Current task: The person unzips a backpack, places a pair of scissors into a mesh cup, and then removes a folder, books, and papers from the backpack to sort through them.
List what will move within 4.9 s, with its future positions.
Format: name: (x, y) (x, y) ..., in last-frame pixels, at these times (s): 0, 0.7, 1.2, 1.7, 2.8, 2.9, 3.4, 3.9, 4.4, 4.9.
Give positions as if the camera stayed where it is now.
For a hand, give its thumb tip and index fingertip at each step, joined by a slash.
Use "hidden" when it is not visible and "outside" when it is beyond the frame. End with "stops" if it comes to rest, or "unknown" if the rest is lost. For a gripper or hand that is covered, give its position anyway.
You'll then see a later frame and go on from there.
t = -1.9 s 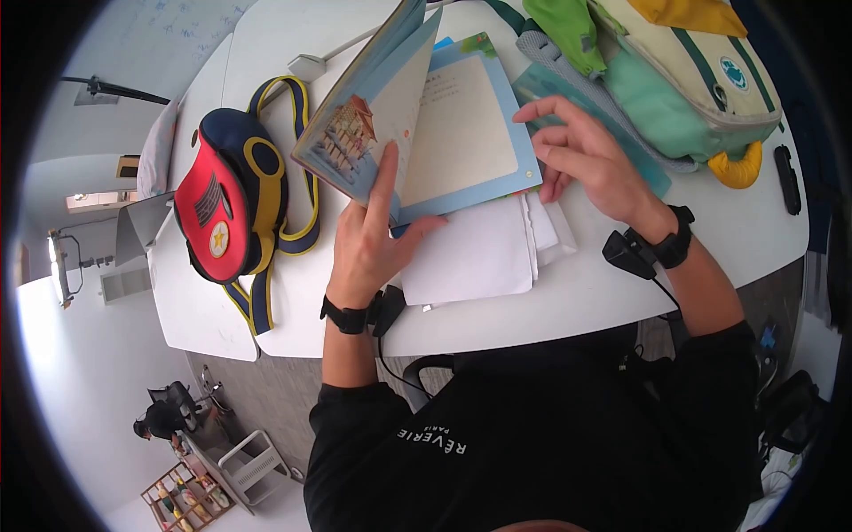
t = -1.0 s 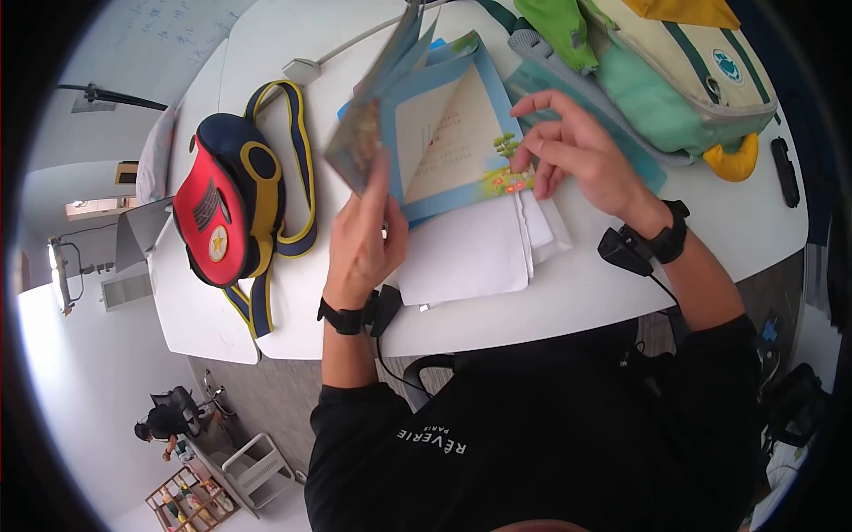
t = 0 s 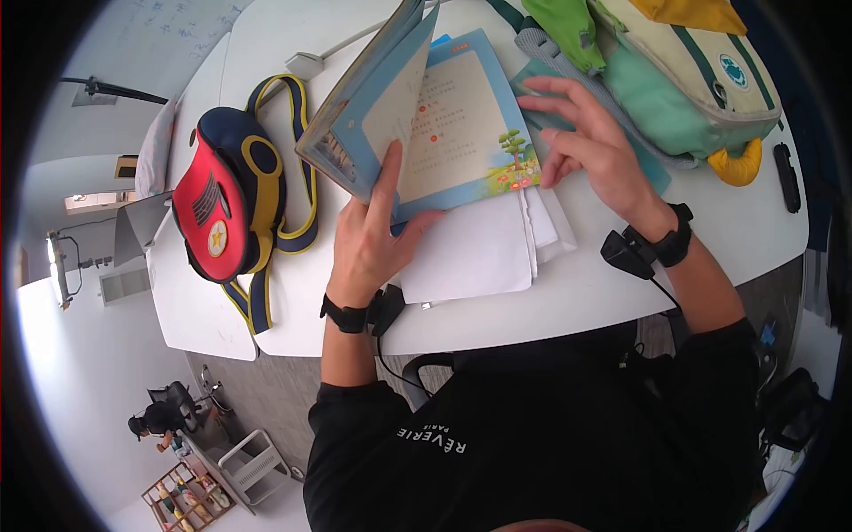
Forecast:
left hand: (426, 210)/(399, 144) (429, 210)/(399, 144) (395, 194)/(395, 145) (391, 198)/(400, 144) (387, 209)/(404, 146) (387, 206)/(405, 145) (432, 214)/(404, 143) (404, 200)/(394, 142) (386, 209)/(390, 147) (435, 217)/(415, 149)

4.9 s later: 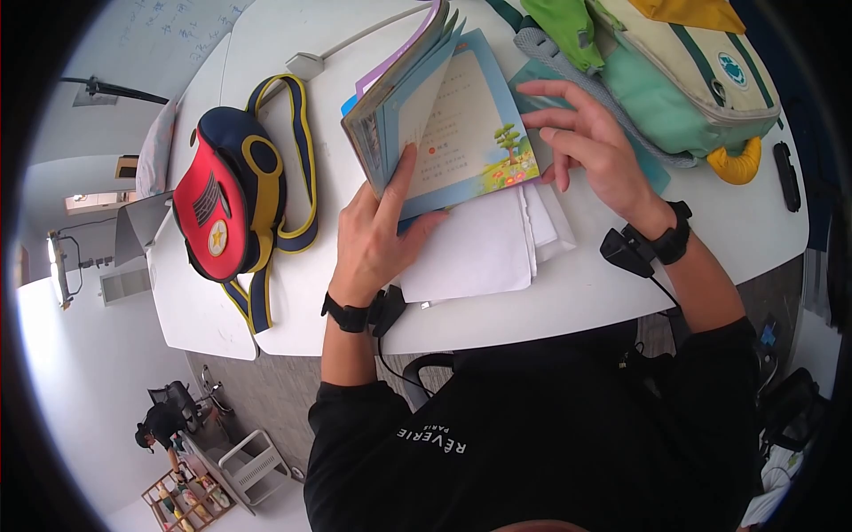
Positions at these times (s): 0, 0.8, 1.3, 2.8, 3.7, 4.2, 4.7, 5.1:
illustrated book with blue-bordered pages: (426, 117) (419, 117) (423, 118) (368, 138) (388, 135) stops
left hand: (435, 216)/(415, 147) (402, 198)/(405, 147) (386, 203)/(385, 149) (242, 214)/(235, 173) (297, 206)/(288, 184) (300, 207)/(290, 185) (282, 207)/(277, 183) (280, 206)/(277, 184)
right hand: (549, 134)/(525, 94) (550, 134)/(526, 95) (570, 157)/(531, 99) (541, 171)/(513, 168) (549, 136)/(518, 129) (554, 118)/(524, 86) (543, 144)/(513, 121) (541, 138)/(514, 122)

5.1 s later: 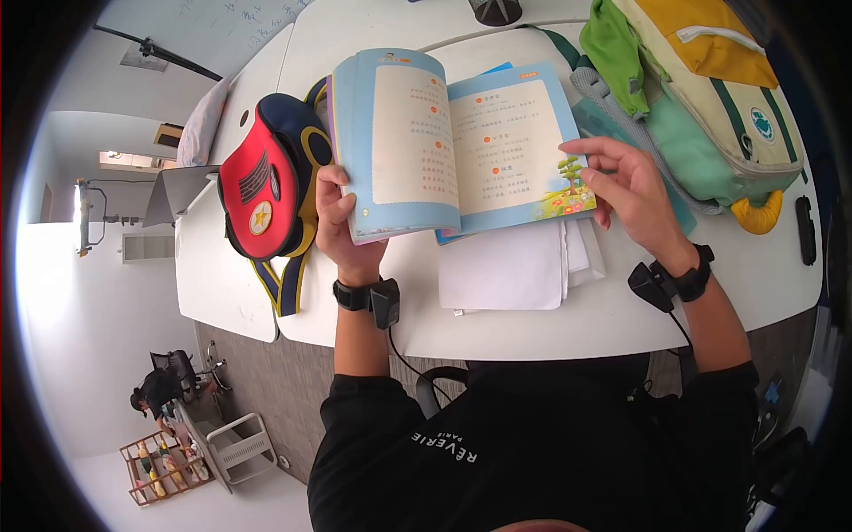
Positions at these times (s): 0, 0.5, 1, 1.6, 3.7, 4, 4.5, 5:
right hand: (587, 173)/(565, 155) (587, 171)/(565, 152) (588, 171)/(566, 149) (601, 156)/(579, 126) (593, 175)/(574, 128) (593, 175)/(574, 128) unknown

